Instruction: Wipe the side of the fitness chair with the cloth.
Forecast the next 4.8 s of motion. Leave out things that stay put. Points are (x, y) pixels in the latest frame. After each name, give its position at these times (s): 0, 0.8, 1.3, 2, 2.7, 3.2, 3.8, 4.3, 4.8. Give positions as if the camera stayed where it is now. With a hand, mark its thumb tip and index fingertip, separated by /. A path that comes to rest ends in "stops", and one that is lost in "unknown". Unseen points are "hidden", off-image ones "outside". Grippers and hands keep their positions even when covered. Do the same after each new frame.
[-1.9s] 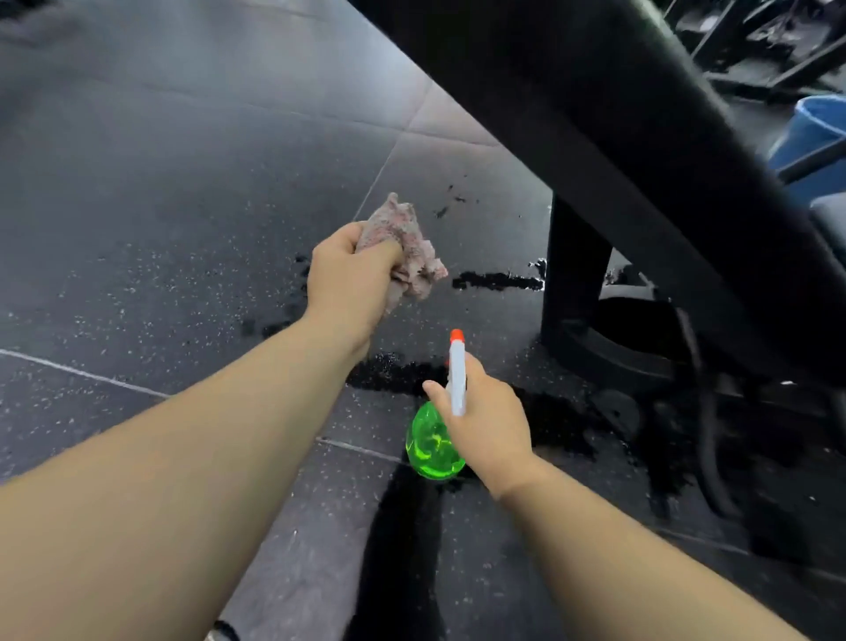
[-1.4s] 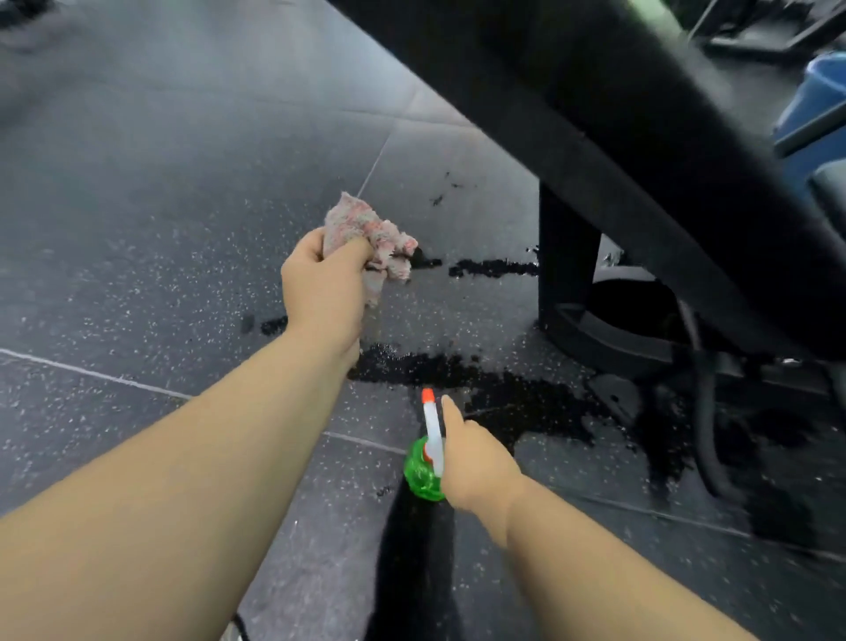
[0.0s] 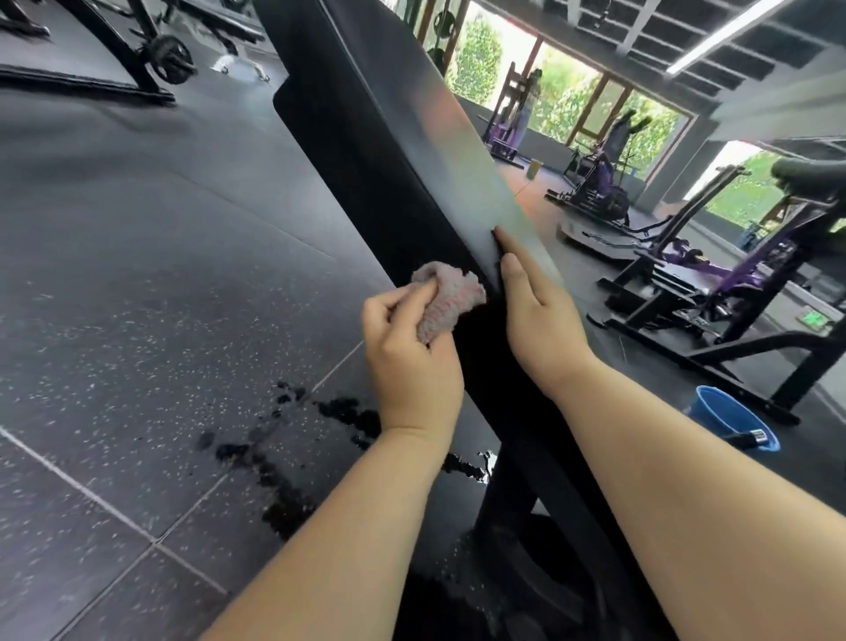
pink and grey cloth: (446, 297) (420, 303) (419, 317) (332, 135) (347, 115) (333, 61) (281, 72) (278, 71) (246, 22)
left hand: (430, 311)/(423, 274) (406, 323)/(410, 284) (416, 336)/(413, 301) (337, 172)/(321, 124) (365, 167)/(373, 106) (337, 96)/(323, 38) (297, 55)/(317, 91) (283, 91)/(287, 48) (263, 51)/(254, 4)
right hand: (512, 255)/(498, 224) (511, 258)/(496, 228) (515, 260)/(499, 229) (469, 192)/(446, 155) (428, 132)/(402, 114) (429, 121)/(407, 101) (431, 133)/(408, 111) (385, 48)/(365, 24) (383, 62)/(362, 30)

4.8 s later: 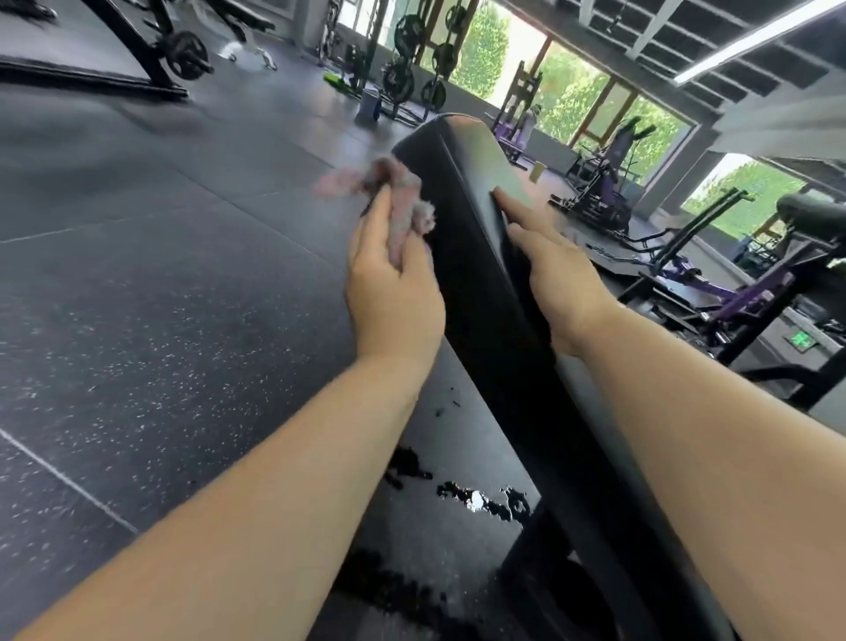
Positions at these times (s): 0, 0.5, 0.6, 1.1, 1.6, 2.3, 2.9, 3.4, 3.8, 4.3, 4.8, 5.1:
pink and grey cloth: (395, 201) (487, 256) (465, 187) (399, 144) (373, 145) (403, 146) (392, 168) (403, 96) (420, 100) (398, 162) (489, 382) (494, 386)
left hand: (411, 230)/(402, 182) (454, 294)/(471, 255) (458, 246)/(471, 202) (397, 187)/(405, 129) (377, 160)/(397, 140) (415, 168)/(423, 182) (391, 156)/(400, 137) (403, 108)/(429, 83) (411, 135)/(438, 93) (409, 196)/(402, 142) (493, 378)/(494, 344) (502, 387)/(489, 345)
right hand: (508, 228)/(486, 192) (510, 239)/(489, 197) (504, 241)/(484, 200) (507, 214)/(484, 176) (484, 153)/(472, 157) (457, 148)/(446, 124) (451, 150)/(446, 128) (498, 143)/(461, 137) (530, 144)/(484, 154) (537, 247)/(507, 222) (570, 352)/(556, 318) (611, 440)/(603, 397)

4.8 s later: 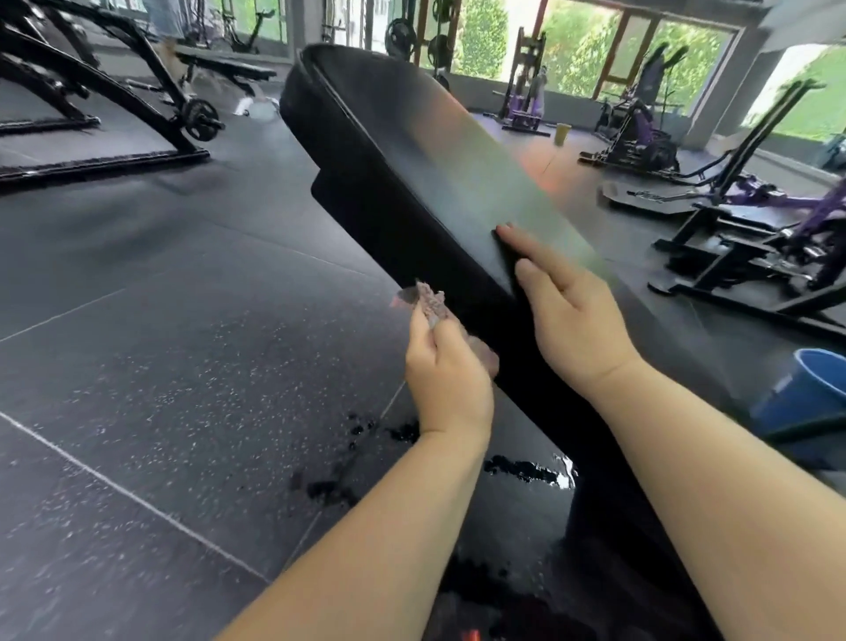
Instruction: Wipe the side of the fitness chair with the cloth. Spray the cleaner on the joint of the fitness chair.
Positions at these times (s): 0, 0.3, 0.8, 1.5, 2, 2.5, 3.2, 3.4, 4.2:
green spray bottle: (472, 637) (472, 637) (472, 637) (472, 637) (472, 637) outside outside outside outside
pink and grey cloth: (439, 315) (446, 319) (524, 402) (586, 499) (526, 553) (552, 569) outside outside outside
left hand: (440, 309)/(438, 273) (450, 316)/(433, 276) (536, 416)/(530, 378) (566, 531)/(595, 501) (527, 575)/(539, 567) (544, 591)/(564, 583) outside outside outside
right hand: (520, 261)/(494, 226) (594, 351)/(575, 305) (677, 476)/(686, 424) (705, 528)/(734, 476) outside outside outside outside outside

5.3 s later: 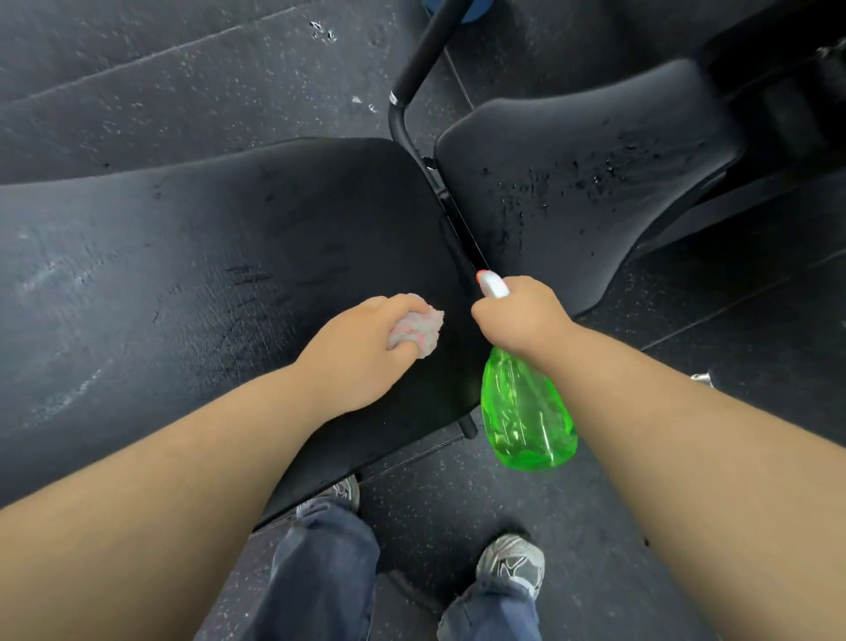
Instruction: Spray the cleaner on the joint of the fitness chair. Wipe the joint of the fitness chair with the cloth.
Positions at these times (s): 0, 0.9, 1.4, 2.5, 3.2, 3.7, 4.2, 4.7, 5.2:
green spray bottle: (520, 386) (539, 396) (540, 540) (528, 467) stops
pink and grey cloth: (418, 330) (421, 331) (510, 483) (558, 462) (488, 263) (479, 285) (436, 200) (460, 165) (412, 159)
left hand: (413, 334)/(430, 306) (414, 338)/(431, 312) (510, 507)/(519, 469) (538, 467)/(559, 445) (393, 251)/(406, 215) (421, 247)/(403, 200) (421, 242)/(405, 194) (422, 244)/(401, 203) (414, 250)/(391, 216)
right hand: (489, 308)/(494, 313) (520, 319)/(529, 319) (531, 488)/(540, 483) (574, 480)/(561, 487) (503, 275)/(489, 260) (489, 312)/(484, 291) (444, 240)/(432, 217) (483, 191)/(458, 187) (424, 178)/(415, 151)

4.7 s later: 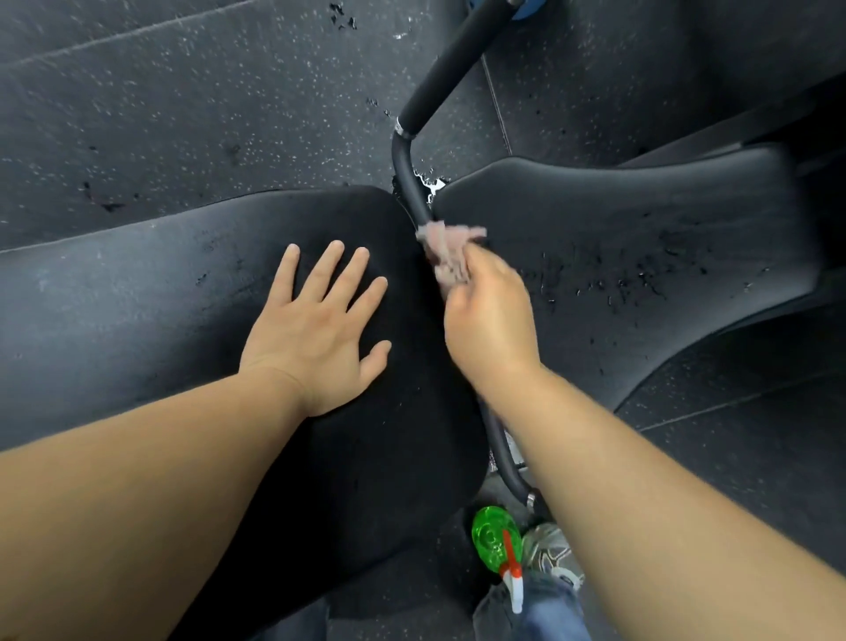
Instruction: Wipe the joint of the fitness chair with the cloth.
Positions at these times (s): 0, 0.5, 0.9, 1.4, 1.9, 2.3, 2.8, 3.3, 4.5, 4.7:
pink and grey cloth: (449, 251) (402, 217) (467, 382) (399, 208) (455, 349) (422, 192) (416, 228) (479, 415) (472, 415) (501, 483)
left hand: (391, 337)/(379, 272) (384, 339)/(368, 282) (388, 336)/(374, 274) (388, 336)/(373, 272) (391, 335)/(381, 268) (391, 336)/(381, 268) (388, 336)/(380, 266) (392, 336)/(384, 266) (382, 331)/(364, 263) (383, 324)/(370, 271)
right hand: (474, 284)/(442, 280) (412, 243)/(408, 205) (475, 415)/(468, 369) (402, 239)/(396, 185) (454, 369)/(465, 333) (446, 224)/(427, 192) (420, 263)/(423, 239) (485, 458)/(492, 442) (467, 443)/(474, 392) (505, 504)/(505, 489)

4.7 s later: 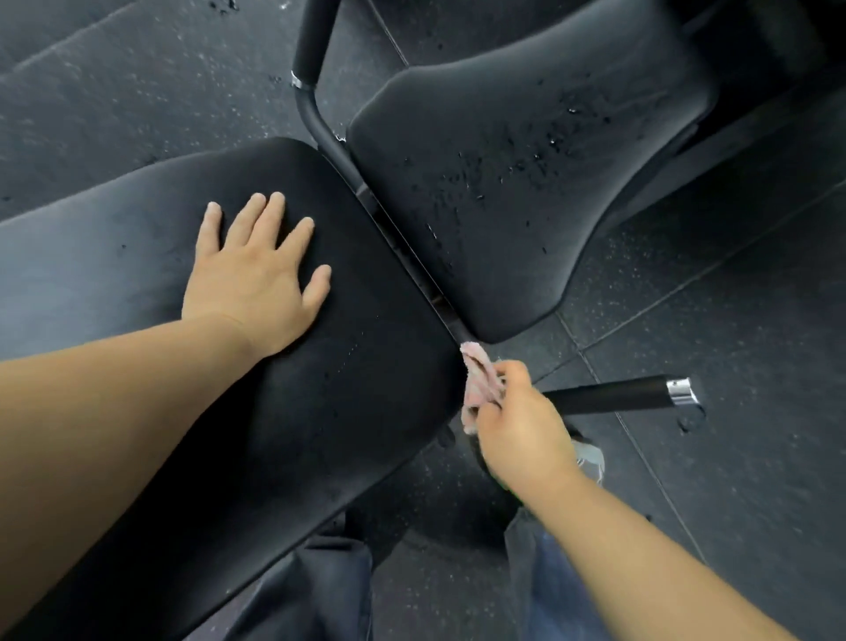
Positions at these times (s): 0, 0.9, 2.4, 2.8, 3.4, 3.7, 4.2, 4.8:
pink and grey cloth: (480, 383) (342, 135) (401, 223) (456, 301) (380, 185) (445, 285) (479, 425) (475, 393)
left hand: (322, 259)/(299, 217) (343, 168)/(336, 156) (403, 235)/(383, 218) (454, 306)/(442, 291) (388, 192)/(370, 176) (449, 293)/(431, 276) (484, 444)/(469, 414) (439, 430)/(478, 394)
right hand: (488, 400)/(485, 387) (441, 161)/(464, 207) (438, 155)/(458, 206) (465, 227)/(478, 235) (483, 255)/(510, 278) (485, 263)/(515, 282) (545, 406)/(559, 432) (552, 517)/(557, 536)

